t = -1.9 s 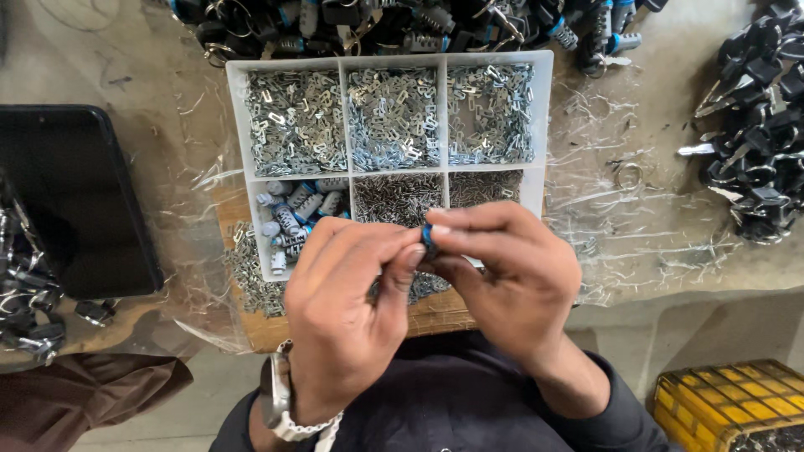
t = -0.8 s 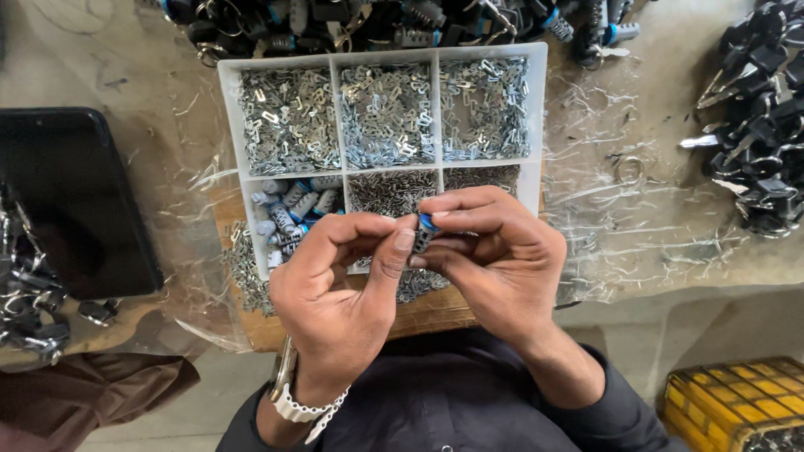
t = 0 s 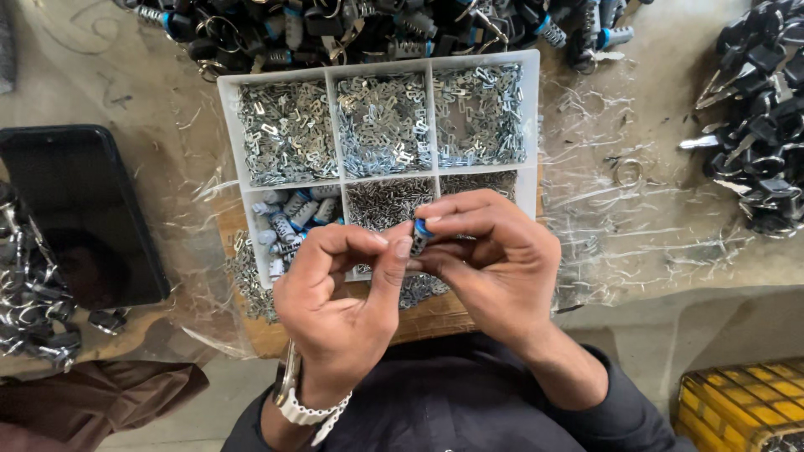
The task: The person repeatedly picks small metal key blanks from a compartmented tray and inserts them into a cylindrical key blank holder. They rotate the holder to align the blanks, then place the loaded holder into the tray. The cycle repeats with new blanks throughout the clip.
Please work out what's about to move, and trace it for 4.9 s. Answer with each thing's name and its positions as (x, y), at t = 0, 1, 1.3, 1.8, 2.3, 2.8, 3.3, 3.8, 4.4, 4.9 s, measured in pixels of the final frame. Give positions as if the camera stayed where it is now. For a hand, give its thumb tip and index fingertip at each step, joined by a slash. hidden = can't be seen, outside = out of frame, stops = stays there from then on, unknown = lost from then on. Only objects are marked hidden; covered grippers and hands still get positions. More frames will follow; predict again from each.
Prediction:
grey lock cylinder with blue cap: (420, 237) (422, 231) (421, 225) (419, 234) (415, 239) (424, 241) (416, 251) (560, 340) (522, 364) (673, 348)
left hand: (402, 242)/(381, 245) (402, 244)/(384, 238) (392, 239)/(381, 217) (396, 246)/(377, 230) (392, 244)/(366, 235) (400, 246)/(371, 258) (399, 260)/(371, 254) (603, 310)/(628, 292) (690, 216)/(680, 197) (542, 352)/(545, 340)
right hand: (426, 251)/(436, 225) (431, 246)/(432, 214) (429, 243)/(431, 206) (422, 249)/(427, 219) (415, 255)/(423, 227) (413, 255)/(433, 235) (405, 264)/(424, 247) (549, 361)/(579, 335) (513, 380)/(538, 359) (637, 361)/(689, 340)

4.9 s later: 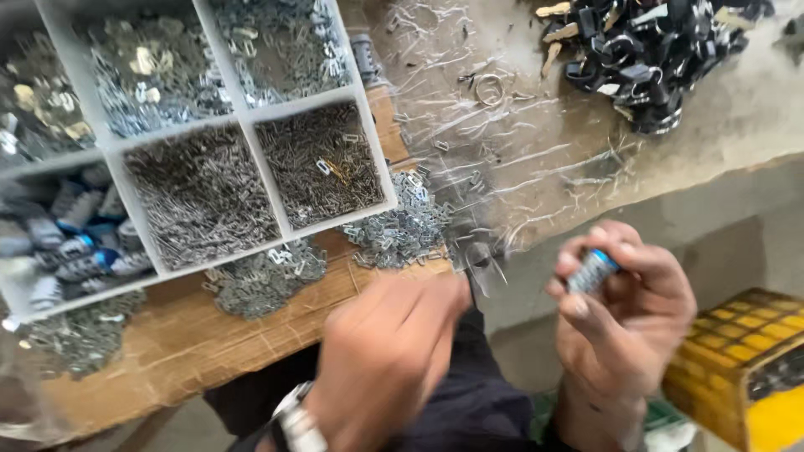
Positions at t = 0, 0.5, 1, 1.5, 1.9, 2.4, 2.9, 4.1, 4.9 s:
grey lock cylinder with blue cap: (590, 272) (476, 222) (487, 217) (376, 362) (365, 375) (373, 363) (427, 327) (364, 368) (335, 384)
left hand: (452, 320)/(447, 301) (319, 353)/(314, 331) (280, 375)/(269, 358) (301, 372)/(287, 341) (281, 356)/(268, 329) (283, 413)/(271, 403) (337, 354)/(341, 336) (303, 382)/(299, 368) (317, 397)/(308, 376)
right hand: (560, 300)/(603, 257) (465, 249)/(491, 207) (475, 242)/(498, 195) (378, 402)/(381, 346) (366, 404)/(366, 360) (373, 392)/(377, 335) (422, 360)/(437, 312) (369, 397)/(363, 344) (347, 418)/(339, 376)

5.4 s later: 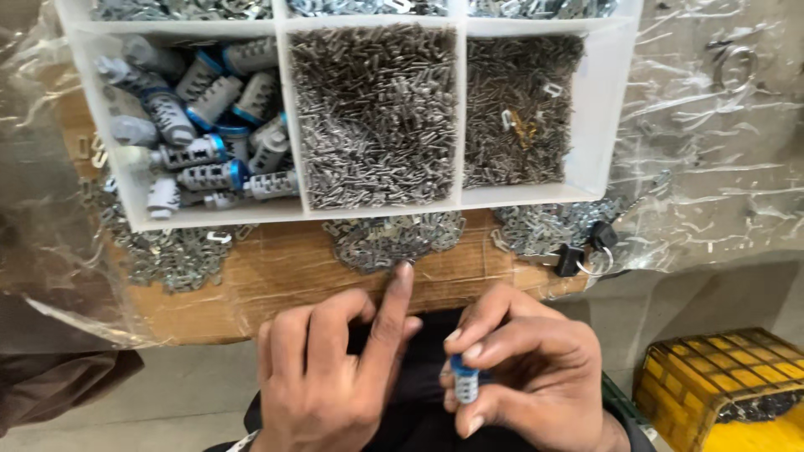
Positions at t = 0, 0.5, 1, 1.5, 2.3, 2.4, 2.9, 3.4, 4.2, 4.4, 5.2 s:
grey lock cylinder with blue cap: (466, 379) (449, 364) (446, 348) (401, 364) (409, 397) (418, 381) (467, 366) (469, 370) (464, 355) (470, 356) (538, 385)
left hand: (391, 335)/(387, 295) (364, 295)/(376, 271) (421, 402)/(422, 385) (389, 407)/(401, 393) (305, 328)/(308, 311) (302, 338)/(322, 322) (493, 367)/(497, 355) (404, 351)/(402, 325) (428, 364)/(439, 347) (478, 381)/(482, 372) (464, 301)/(471, 266)
right hand: (461, 413)/(469, 362) (448, 393)/(457, 336) (449, 387)/(451, 336) (421, 407)/(414, 362) (428, 411)/(419, 368) (432, 407)/(428, 365) (465, 398)/(475, 342) (469, 411)/(473, 352) (462, 394)/(477, 327) (472, 396)/(477, 342) (540, 423)/(547, 360)

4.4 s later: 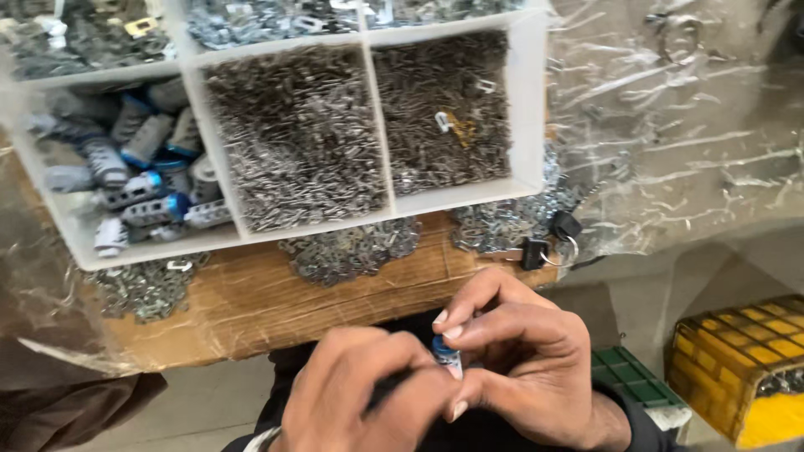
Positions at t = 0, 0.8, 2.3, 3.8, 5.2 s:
grey lock cylinder with blue cap: (447, 357) (516, 381) (468, 362) (398, 353) hidden
pair of black-headed keys on a ring: (550, 242) (550, 242) (550, 242) (346, 376) hidden
left hand: (455, 382)/(451, 374) (437, 302)/(438, 267) (443, 388)/(433, 384) (344, 397)/(315, 381) (315, 200)/(277, 143)
right hand: (453, 396)/(453, 342) (520, 420)/(523, 355) (468, 405)/(477, 341) (414, 348)/(408, 325) (349, 121)/(309, 111)

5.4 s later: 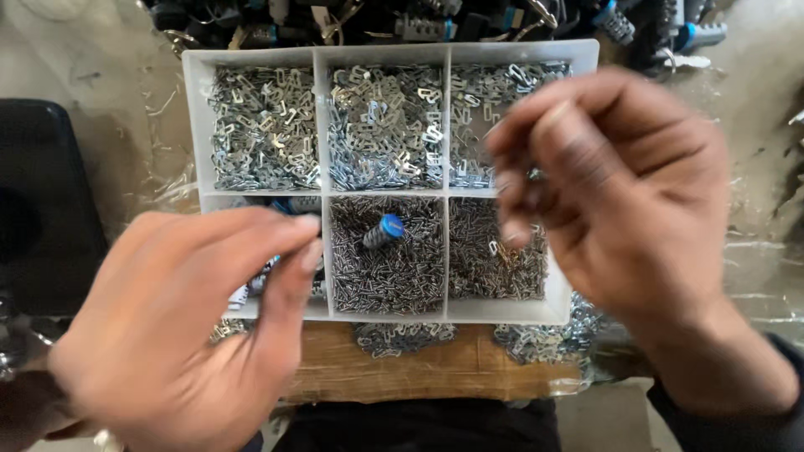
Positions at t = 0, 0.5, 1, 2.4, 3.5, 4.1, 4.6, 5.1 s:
grey lock cylinder with blue cap: (383, 231) (412, 273) (426, 240) (415, 257) (415, 244) (413, 259) stops
left hand: (360, 248)/(360, 200) (381, 286)/(359, 264) (376, 276)/(362, 264) (400, 273)/(373, 264) (386, 277)/(381, 240) (396, 256)/(375, 263) (382, 268)/(360, 247) (377, 276)/(348, 265)
right hand: (550, 132)/(511, 141) (436, 306)/(410, 250) (448, 231)/(430, 203) (420, 284)/(424, 228) (427, 259)/(426, 219) (426, 273)/(430, 239) (423, 266)/(419, 228) (419, 272)/(418, 242)

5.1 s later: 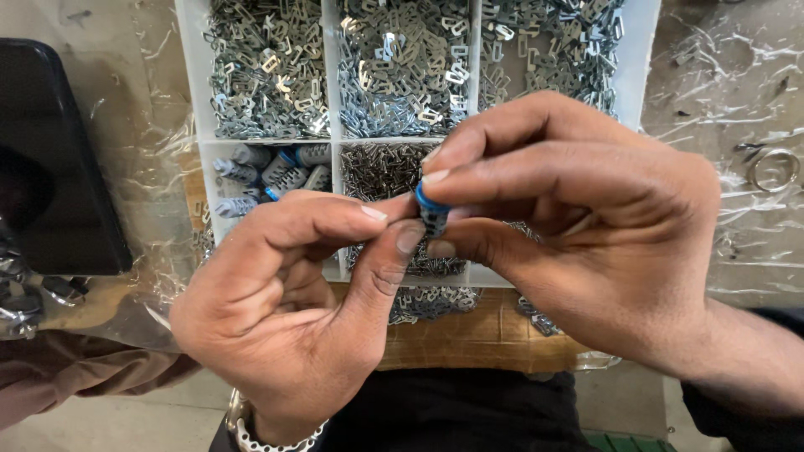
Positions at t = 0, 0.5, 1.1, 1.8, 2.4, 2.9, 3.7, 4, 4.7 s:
grey lock cylinder with blue cap: (432, 208) (448, 170) (434, 204) (432, 208) (438, 179) (430, 204) (431, 222) (427, 228) (432, 170)
left hand: (395, 231)/(363, 218) (413, 202)/(403, 182) (387, 226)/(351, 215) (389, 234)/(349, 244) (398, 216)/(383, 205) (368, 217)/(352, 205) (404, 238)/(377, 226) (416, 244)/(374, 190) (370, 215)/(369, 187)
right hand: (443, 227)/(442, 190) (459, 199)/(468, 140) (447, 212)/(455, 176) (445, 225)/(444, 178) (442, 208)/(449, 150) (443, 224)/(442, 174) (445, 237)/(441, 201) (443, 240)/(433, 203) (457, 208)/(448, 145)

